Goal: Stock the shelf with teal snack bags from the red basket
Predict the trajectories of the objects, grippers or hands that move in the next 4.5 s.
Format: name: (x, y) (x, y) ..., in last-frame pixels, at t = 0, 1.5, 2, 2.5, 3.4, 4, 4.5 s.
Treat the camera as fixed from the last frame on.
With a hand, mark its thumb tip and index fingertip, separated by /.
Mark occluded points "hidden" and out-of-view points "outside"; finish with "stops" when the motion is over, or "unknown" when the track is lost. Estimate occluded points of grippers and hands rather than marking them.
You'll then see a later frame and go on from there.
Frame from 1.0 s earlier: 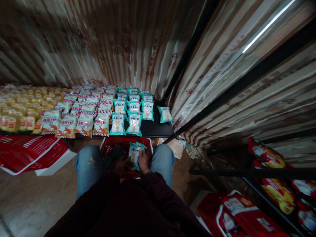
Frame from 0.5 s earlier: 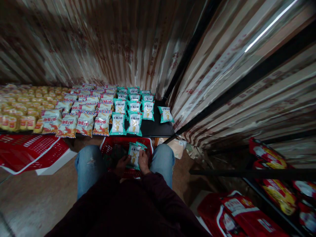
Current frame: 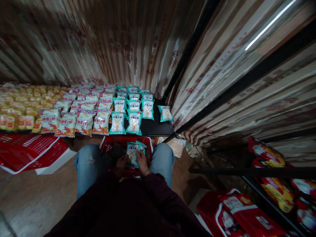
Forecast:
teal snack bag: (133, 155) (129, 155) (129, 157) (128, 153) (129, 153) (133, 155) (139, 155)
right hand: (137, 150)/(135, 152) (136, 151)/(134, 152) (137, 153)/(134, 155) (131, 155)/(131, 152) (132, 154)/(131, 153) (140, 150)/(135, 155) (149, 149)/(142, 153)

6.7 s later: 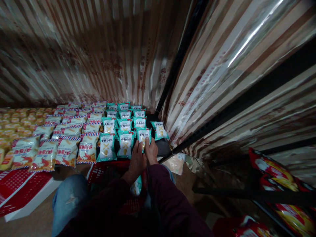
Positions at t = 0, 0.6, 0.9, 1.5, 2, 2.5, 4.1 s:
left hand: (142, 155)/(142, 143) (141, 154)/(143, 143) (142, 154)/(142, 143) (142, 154)/(143, 142) (142, 154)/(143, 142) (143, 163)/(146, 151) (116, 189)/(112, 181)
right hand: (148, 137)/(148, 138) (146, 137)/(146, 136) (146, 137)/(147, 135) (145, 137)/(145, 135) (145, 138)/(144, 136) (148, 144)/(149, 140) (131, 182)/(129, 179)

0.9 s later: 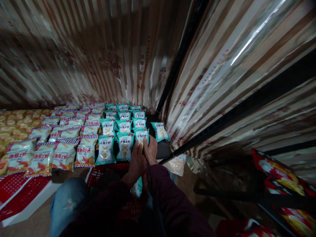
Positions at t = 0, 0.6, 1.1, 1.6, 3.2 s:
left hand: (142, 156)/(142, 144) (142, 156)/(142, 144) (142, 156)/(143, 144) (144, 165)/(146, 153) (116, 193)/(112, 184)
right hand: (146, 139)/(147, 136) (145, 139)/(145, 137) (145, 139)/(144, 137) (148, 146)/(149, 142) (131, 185)/(129, 182)

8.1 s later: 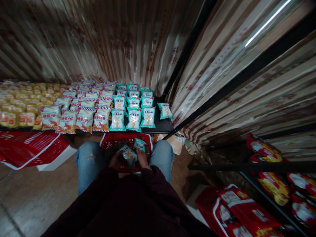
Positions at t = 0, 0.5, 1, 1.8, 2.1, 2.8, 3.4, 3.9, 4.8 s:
teal snack bag: (128, 155) (127, 157) (129, 154) (137, 149) (138, 148) (137, 145) (136, 146) (141, 148) (151, 141)
right hand: (138, 150)/(138, 152) (130, 152)/(129, 155) (135, 149)/(135, 155) (144, 149)/(141, 153) (145, 148)/(142, 151) (144, 149)/(141, 147) (145, 147)/(144, 144) (149, 144)/(143, 148) (159, 142)/(157, 138)

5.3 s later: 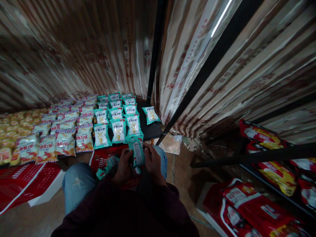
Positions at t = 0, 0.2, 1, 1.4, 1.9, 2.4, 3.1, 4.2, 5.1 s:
teal snack bag: (137, 152) (138, 152) (143, 145) (147, 142) (147, 138) (146, 133) (147, 125) (148, 105) (146, 97)
left hand: (132, 151)/(132, 151) (134, 151)/(133, 151) (140, 149)/(139, 146) (143, 146)/(140, 140) (144, 140)/(143, 136) (144, 131)/(142, 131) (146, 124)/(142, 123) (145, 110)/(144, 104) (144, 102)/(144, 97)
right hand: (146, 149)/(143, 145) (144, 149)/(143, 143) (142, 152)/(145, 142) (148, 146)/(148, 139) (152, 141)/(152, 134) (151, 134)/(149, 130) (152, 121)/(150, 124) (152, 100)/(154, 103) (150, 97)/(152, 95)

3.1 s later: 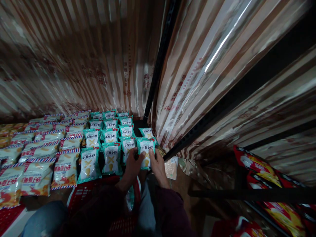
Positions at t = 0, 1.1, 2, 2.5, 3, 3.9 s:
teal snack bag: (146, 153) (146, 128) (143, 118) (142, 116) (137, 119) (137, 118)
left hand: (144, 152)/(139, 149) (143, 133)/(141, 125) (141, 124)/(141, 118) (141, 121)/(141, 117) (145, 121)/(144, 118) (142, 123)/(146, 123)
right hand: (151, 149)/(148, 151) (151, 123)/(151, 125) (147, 118)/(149, 116) (145, 118)/(146, 115) (145, 121)/(144, 120) (143, 121)/(142, 120)

